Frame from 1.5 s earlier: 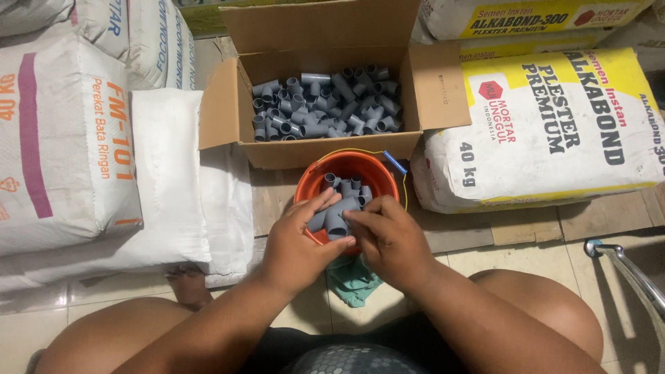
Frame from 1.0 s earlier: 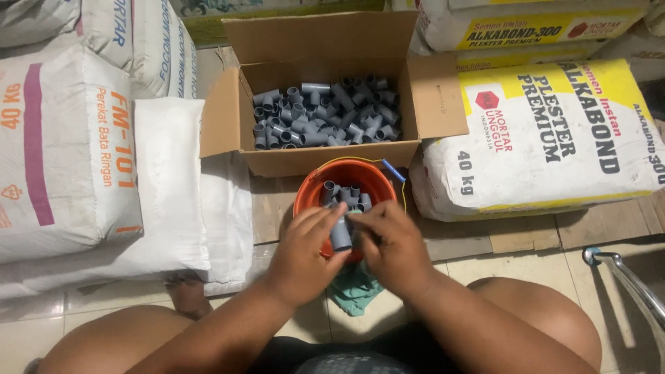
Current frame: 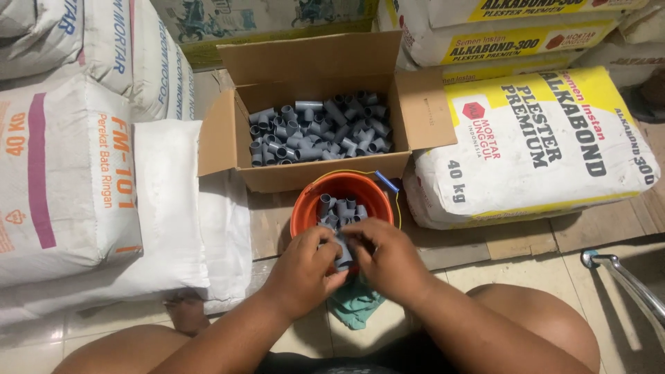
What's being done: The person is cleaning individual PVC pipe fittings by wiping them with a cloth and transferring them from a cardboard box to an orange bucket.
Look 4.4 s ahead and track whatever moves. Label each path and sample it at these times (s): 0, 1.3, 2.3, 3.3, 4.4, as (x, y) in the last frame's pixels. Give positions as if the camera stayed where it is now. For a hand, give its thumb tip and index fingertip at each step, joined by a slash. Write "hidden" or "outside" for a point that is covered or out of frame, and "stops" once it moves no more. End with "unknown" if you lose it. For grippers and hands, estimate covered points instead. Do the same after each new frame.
grey PVC tee fitting: (342, 249) (336, 242) stops
left hand: (340, 272)/(337, 253) (334, 246)/(333, 222) (326, 242)/(329, 221) (328, 237)/(324, 218) (332, 250)/(329, 222)
right hand: (357, 249)/(345, 233) (350, 248)/(347, 230) (343, 255)/(339, 248) (360, 235)/(354, 228) (353, 242)/(348, 233)

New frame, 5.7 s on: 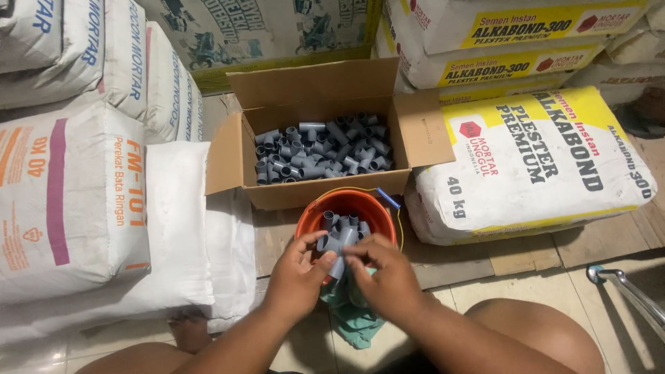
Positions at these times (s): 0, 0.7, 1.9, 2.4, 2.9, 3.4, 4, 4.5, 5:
left hand: (329, 260)/(326, 234) (326, 252)/(335, 234) (339, 252)/(335, 221) (340, 262)/(339, 228) (332, 256)/(336, 241) (319, 241)/(325, 238) (331, 254)/(330, 244) (335, 262)/(337, 239) (328, 251)/(338, 272)
right hand: (351, 264)/(344, 254) (349, 277)/(339, 263) (355, 244)/(352, 229) (351, 259)/(342, 243) (353, 251)/(344, 242) (350, 262)/(340, 246) (359, 250)/(349, 236) (359, 256)/(347, 234) (356, 255)/(356, 227)

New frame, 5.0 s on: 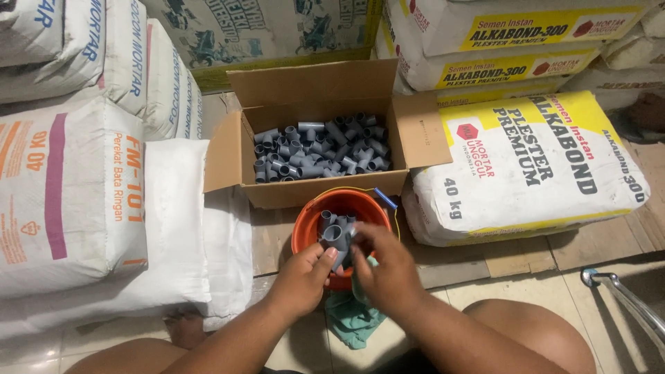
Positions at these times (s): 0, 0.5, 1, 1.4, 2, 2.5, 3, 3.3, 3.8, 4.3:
right hand: (356, 254)/(355, 226) (346, 278)/(331, 257) (345, 264)/(341, 245) (342, 264)/(337, 248) (344, 262)/(341, 252) (356, 244)/(354, 233) (347, 261)/(345, 253) (358, 247)/(356, 234) (344, 268)/(341, 259) (347, 259)/(346, 249)

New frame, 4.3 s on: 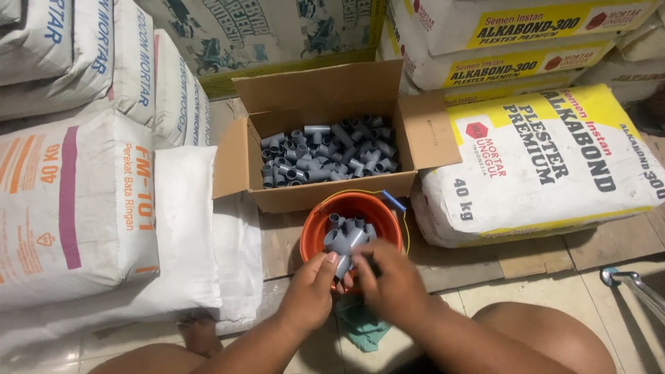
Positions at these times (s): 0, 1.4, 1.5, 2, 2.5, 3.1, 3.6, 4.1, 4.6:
green cloth: (363, 325) (350, 324) (352, 321) (355, 319) (348, 327) (351, 322) (351, 325) (358, 316) (360, 321)
right hand: (357, 262)/(356, 252) (346, 272)/(342, 262) (346, 273)/(341, 259) (357, 256)/(350, 243) (347, 277)/(335, 265) (353, 260)/(350, 248) (346, 270)/(344, 258) (364, 242)/(363, 234) (359, 254)/(358, 243)

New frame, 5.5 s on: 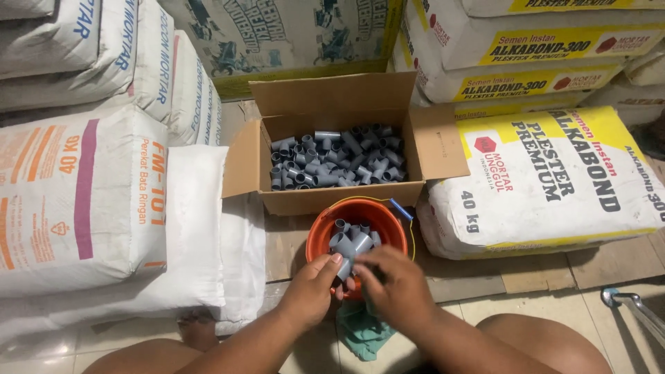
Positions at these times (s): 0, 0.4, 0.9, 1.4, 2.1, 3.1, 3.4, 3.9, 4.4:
right hand: (358, 272)/(354, 262) (359, 274)/(355, 264) (357, 280)/(350, 270) (365, 261)/(361, 253) (349, 280)/(345, 273) (361, 259)/(359, 248) (357, 267)/(354, 259) (362, 256)/(361, 244) (357, 273)/(353, 264)

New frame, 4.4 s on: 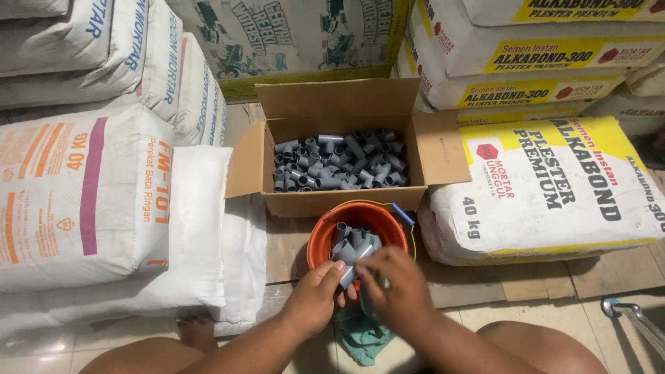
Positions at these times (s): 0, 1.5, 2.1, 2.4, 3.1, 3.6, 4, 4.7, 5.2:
grey PVC tee fitting: (351, 258) (356, 245) (358, 241) (359, 243) (366, 238) (385, 233) (399, 228) (384, 216) (385, 213)
green cloth: (365, 326) (375, 317) (376, 329) (379, 328) (390, 336) (386, 341) (378, 302) (367, 277) (370, 280)
left hand: (336, 263)/(353, 282) (342, 250)/(354, 268) (347, 256)/(352, 244) (361, 278)/(365, 250) (376, 273)/(365, 246) (382, 275)/(376, 266) (383, 245)/(387, 233) (363, 217)/(364, 206) (371, 228)/(373, 214)
right hand: (361, 273)/(358, 264) (371, 248)/(368, 237) (362, 264)/(355, 253) (368, 269)/(365, 265) (369, 242)/(375, 222) (387, 224)/(390, 214) (403, 211)/(400, 213) (386, 214)/(385, 201) (395, 211)/(389, 199)

